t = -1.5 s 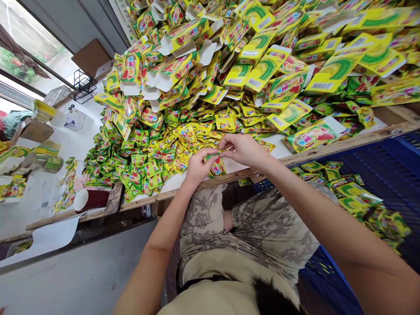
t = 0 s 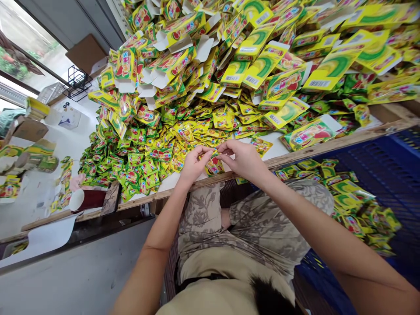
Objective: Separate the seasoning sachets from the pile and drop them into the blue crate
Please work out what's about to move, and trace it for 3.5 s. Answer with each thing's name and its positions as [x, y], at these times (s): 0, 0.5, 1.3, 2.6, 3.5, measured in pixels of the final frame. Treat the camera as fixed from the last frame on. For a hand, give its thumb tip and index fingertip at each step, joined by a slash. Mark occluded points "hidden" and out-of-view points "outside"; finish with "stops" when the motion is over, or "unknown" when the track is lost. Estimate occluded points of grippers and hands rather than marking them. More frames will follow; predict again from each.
left hand: [213, 152]/[214, 153] [213, 157]/[214, 159] [211, 156]/[210, 161] [212, 158]/[214, 162] [212, 166]/[215, 165]
right hand: [218, 156]/[219, 155] [216, 160]/[219, 159] [216, 160]/[217, 158] [218, 155]/[217, 157] [220, 160]/[217, 165]

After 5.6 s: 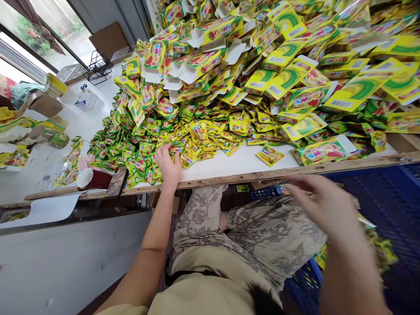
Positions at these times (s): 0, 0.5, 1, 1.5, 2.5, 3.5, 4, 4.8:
small stack of yellow sachets: hidden [195, 158] [213, 171] [215, 168] [284, 146] [238, 163] [237, 163] hidden
green sachet: hidden [170, 156] [196, 169] hidden hidden hidden hidden hidden
left hand: [179, 152]/[172, 145] [178, 151]/[175, 149] [199, 160]/[203, 162] [214, 165]/[214, 165] [219, 167]/[219, 166] [213, 167]/[210, 162] [215, 170]/[213, 166] [203, 163]/[207, 164]
right hand: [266, 184]/[265, 178] [194, 159]/[197, 154] [216, 163]/[217, 163] [213, 172]/[214, 167] [284, 149]/[284, 150] [232, 161]/[236, 161] [232, 158]/[238, 160] [230, 167]/[234, 166]

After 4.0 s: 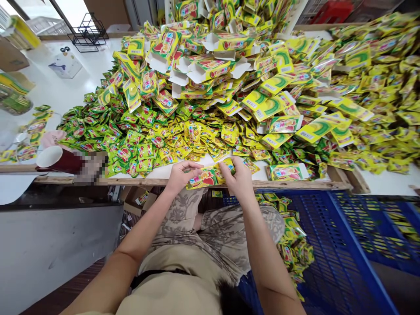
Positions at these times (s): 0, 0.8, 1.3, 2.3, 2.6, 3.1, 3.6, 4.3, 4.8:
left hand: [204, 171]/[201, 168] [194, 163]/[197, 165] [193, 163]/[200, 167] [192, 159]/[201, 166] [193, 161]/[201, 169] [204, 171]/[204, 171] [198, 168]/[200, 169] [196, 166]/[204, 172] [200, 168]/[204, 170]
right hand: [221, 163]/[225, 166] [217, 171]/[220, 171] [218, 175]/[225, 178] [215, 177]/[214, 180] [220, 175]/[220, 180] [225, 173]/[224, 179] [223, 174]/[222, 175] [221, 179]/[218, 179] [219, 182]/[212, 178]

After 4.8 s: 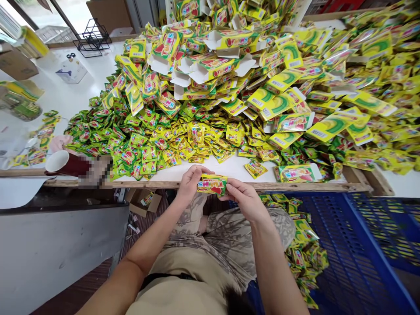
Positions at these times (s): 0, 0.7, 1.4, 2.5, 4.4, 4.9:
yellow-green printed carton: [213, 185] [213, 166] [216, 169] [216, 169] hidden hidden
left hand: [204, 171]/[208, 172] [220, 171]/[218, 164] [215, 158]/[224, 161] [220, 161]/[217, 159] [152, 153]/[144, 144] [152, 152]/[148, 148]
right hand: [224, 185]/[217, 181] [225, 170]/[215, 168] [223, 163]/[221, 157] [222, 163]/[224, 160] unknown

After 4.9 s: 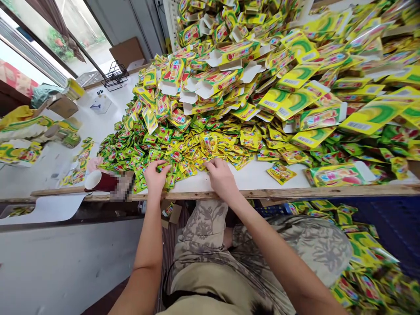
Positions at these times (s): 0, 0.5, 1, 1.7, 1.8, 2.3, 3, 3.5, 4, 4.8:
small stack of yellow sachets: [209, 163] [214, 174] [217, 177] [218, 180] [218, 180] [220, 180] [232, 178] [239, 173] [224, 175] [249, 165]
green sachet: [161, 167] [195, 171] hidden hidden hidden hidden hidden hidden hidden hidden
yellow-green printed carton: hidden hidden hidden hidden hidden hidden [168, 104] [194, 165] [206, 174] [220, 175]
left hand: [169, 165]/[165, 162] [198, 167]/[195, 166] [224, 183]/[218, 169] [229, 187]/[222, 170] [230, 187]/[221, 170] [230, 187]/[224, 171] [185, 107]/[183, 98] [188, 168]/[192, 166] [208, 172]/[206, 177] [234, 191]/[228, 175]
right hand: [211, 171]/[202, 168] [223, 171]/[228, 172] [225, 180]/[228, 181] [228, 180]/[221, 182] [229, 180]/[222, 183] [221, 180]/[219, 172] [231, 173]/[236, 179] [239, 170]/[236, 169] [223, 176]/[218, 168] [249, 160]/[247, 159]

